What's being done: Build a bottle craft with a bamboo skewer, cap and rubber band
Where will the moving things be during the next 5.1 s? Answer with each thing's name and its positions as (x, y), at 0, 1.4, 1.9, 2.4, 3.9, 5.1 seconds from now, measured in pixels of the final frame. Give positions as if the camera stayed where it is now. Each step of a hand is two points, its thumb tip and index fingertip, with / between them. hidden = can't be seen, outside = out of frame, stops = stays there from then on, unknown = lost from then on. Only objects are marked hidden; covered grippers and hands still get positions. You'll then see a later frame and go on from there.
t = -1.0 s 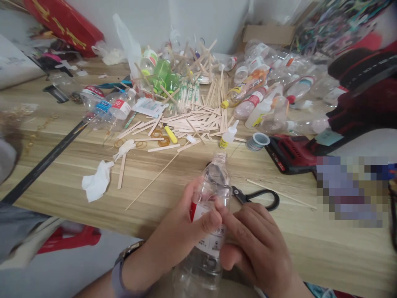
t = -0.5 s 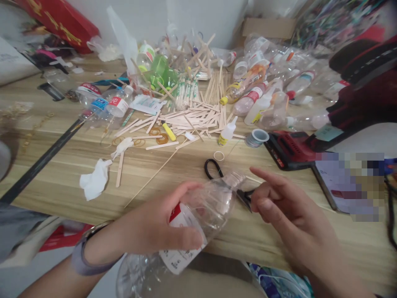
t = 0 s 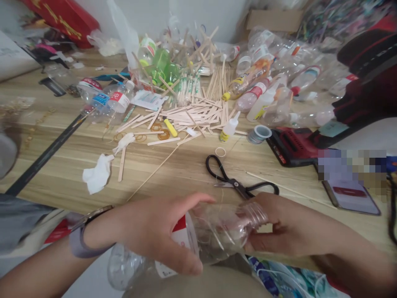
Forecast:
clear plastic bottle with red and white label: (183, 238) (188, 234) (176, 202) hidden (165, 215) (210, 216)
thin rubber band: hidden hidden hidden (233, 189) hidden (194, 156)
left hand: (198, 273)/(215, 199) (206, 267)/(205, 208) (179, 218)/(189, 179) unknown
right hand: (242, 250)/(234, 250) (249, 262)/(241, 254) (267, 216)/(250, 199) (263, 205)/(250, 200) (249, 201)/(239, 208) (192, 151)/(194, 155)

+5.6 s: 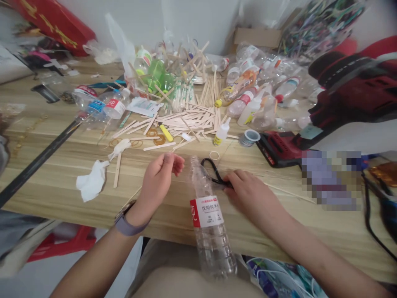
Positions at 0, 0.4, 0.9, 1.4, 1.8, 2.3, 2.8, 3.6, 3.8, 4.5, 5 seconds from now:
clear plastic bottle with red and white label: (208, 215) (208, 215) (238, 205) (256, 202) (254, 205) stops
black scissors: (225, 183) (246, 152) stops
bamboo skewer with white cap: (138, 192) (138, 192) (172, 149) (173, 187) (174, 186) (176, 185) (175, 186) (172, 188) (174, 187) (178, 188) (179, 190)
left hand: (174, 152)/(182, 164) (169, 148)/(180, 163) (163, 149)/(173, 161) (178, 156)/(186, 170) (174, 146)/(185, 155) (170, 146)/(183, 151) (180, 149)/(190, 157) (183, 151)/(185, 162) (181, 152)/(187, 163) (187, 163)/(187, 156) (191, 163)/(192, 166)
right hand: (229, 186)/(225, 182) (226, 196)/(222, 178) (244, 214)/(221, 204) (240, 195)/(228, 182) (211, 166)/(208, 160) (193, 159)/(193, 166) (193, 155)/(189, 160) (182, 163)/(180, 165) (189, 162)/(189, 167) (203, 160)/(203, 167) (197, 156)/(196, 162)

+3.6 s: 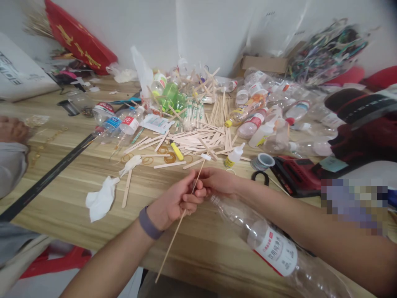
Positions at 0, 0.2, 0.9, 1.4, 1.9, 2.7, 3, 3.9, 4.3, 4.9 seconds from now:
bamboo skewer with white cap: (183, 214) (185, 214) (189, 215) (191, 217) (193, 217) (195, 218) (188, 213) (187, 211) (186, 212) (188, 209)
left hand: (194, 172)/(198, 186) (192, 173)/(200, 188) (198, 186)/(198, 178) (203, 187)/(204, 190) (204, 185)/(204, 189) stops
right hand: (193, 186)/(191, 188) (200, 185)/(200, 190) (217, 187)/(217, 194) (210, 181)/(208, 187) (216, 190)/(205, 173) (221, 182)/(219, 187) (227, 181)/(225, 187) (232, 181)/(230, 188) (234, 185)/(231, 191) (207, 189)/(201, 186)

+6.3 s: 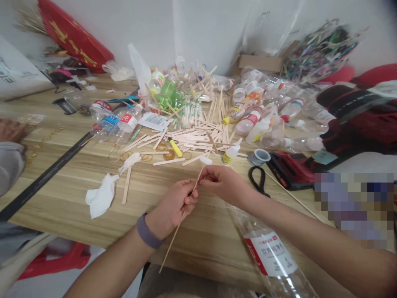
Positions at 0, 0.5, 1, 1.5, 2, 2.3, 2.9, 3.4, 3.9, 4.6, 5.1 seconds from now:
bamboo skewer with white cap: (184, 212) (183, 218) (183, 221) (183, 220) (183, 218) (184, 217) (184, 216) (186, 214) (186, 210) (185, 217) (186, 223)
right hand: (201, 183)/(200, 186) (207, 186)/(202, 189) (208, 183)/(201, 181) (204, 187)/(199, 186) (207, 178)/(204, 182) (210, 188)/(210, 195) (199, 186)/(200, 191) (200, 185)/(202, 185) (199, 186)/(204, 186) (204, 181)/(202, 184) (203, 177)/(201, 178)

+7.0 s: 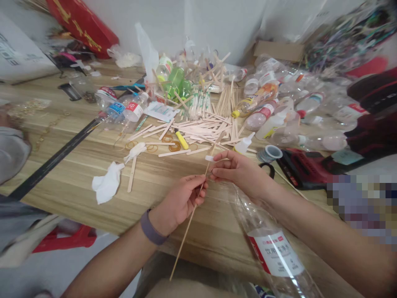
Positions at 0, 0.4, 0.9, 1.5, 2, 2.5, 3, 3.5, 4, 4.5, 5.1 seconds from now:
bamboo skewer with white cap: (192, 214) (192, 215) (192, 215) (192, 213) (189, 214) (194, 211) (192, 220) (188, 221) (224, 226) (222, 221) (224, 219)
thin rubber band: (210, 175) (209, 173) (209, 173) (207, 176) (207, 178) (208, 175) (210, 178) (211, 176) (213, 178) (211, 181) (216, 184)
left hand: (206, 177)/(208, 180) (207, 177)/(207, 182) (206, 177)/(208, 181) (206, 176)/(207, 183) (211, 180)/(213, 183) (201, 178)/(203, 182) (196, 175)/(199, 178) (199, 173)/(202, 178) (206, 178)/(211, 179) (204, 182)/(210, 185) (212, 194)/(220, 197)
right hand: (211, 171)/(214, 160) (211, 171)/(217, 161) (211, 171)/(215, 162) (208, 175)/(211, 165) (209, 176)/(212, 166) (218, 175)/(216, 176) (221, 182)/(214, 185) (215, 179)/(212, 177) (218, 179)/(214, 183) (216, 181)/(213, 185) (221, 184)/(215, 187)

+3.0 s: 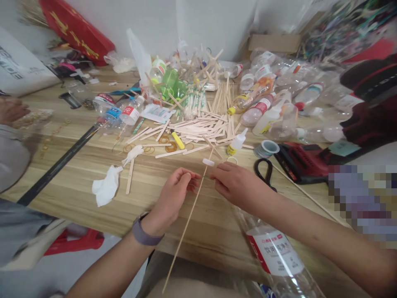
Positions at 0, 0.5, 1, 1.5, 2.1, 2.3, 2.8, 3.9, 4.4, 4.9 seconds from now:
bamboo skewer with white cap: (189, 219) (183, 220) (220, 223) (217, 219) (219, 217) (219, 217) (219, 214) (220, 219) stops
thin rubber band: (205, 176) (205, 174) (208, 177) (207, 180) (211, 183) (212, 183) (210, 181) (213, 189) (211, 187) (207, 183)
left hand: (191, 174)/(194, 178) (193, 172)/(196, 177) (201, 177)/(206, 178) (199, 181)/(205, 183) (207, 192)/(215, 195) (209, 194)/(217, 196) (200, 186)/(205, 192) (206, 197)/(212, 201) (201, 187)/(205, 192) (202, 182)/(200, 187)
right hand: (217, 180)/(210, 183) (210, 178)/(208, 176) (213, 177)/(210, 181) (211, 180)/(209, 183) (216, 182)/(211, 185) (215, 184)/(213, 189) (215, 182)/(214, 187) (218, 189)/(216, 195) (217, 187)/(213, 194) (213, 184)/(206, 192)

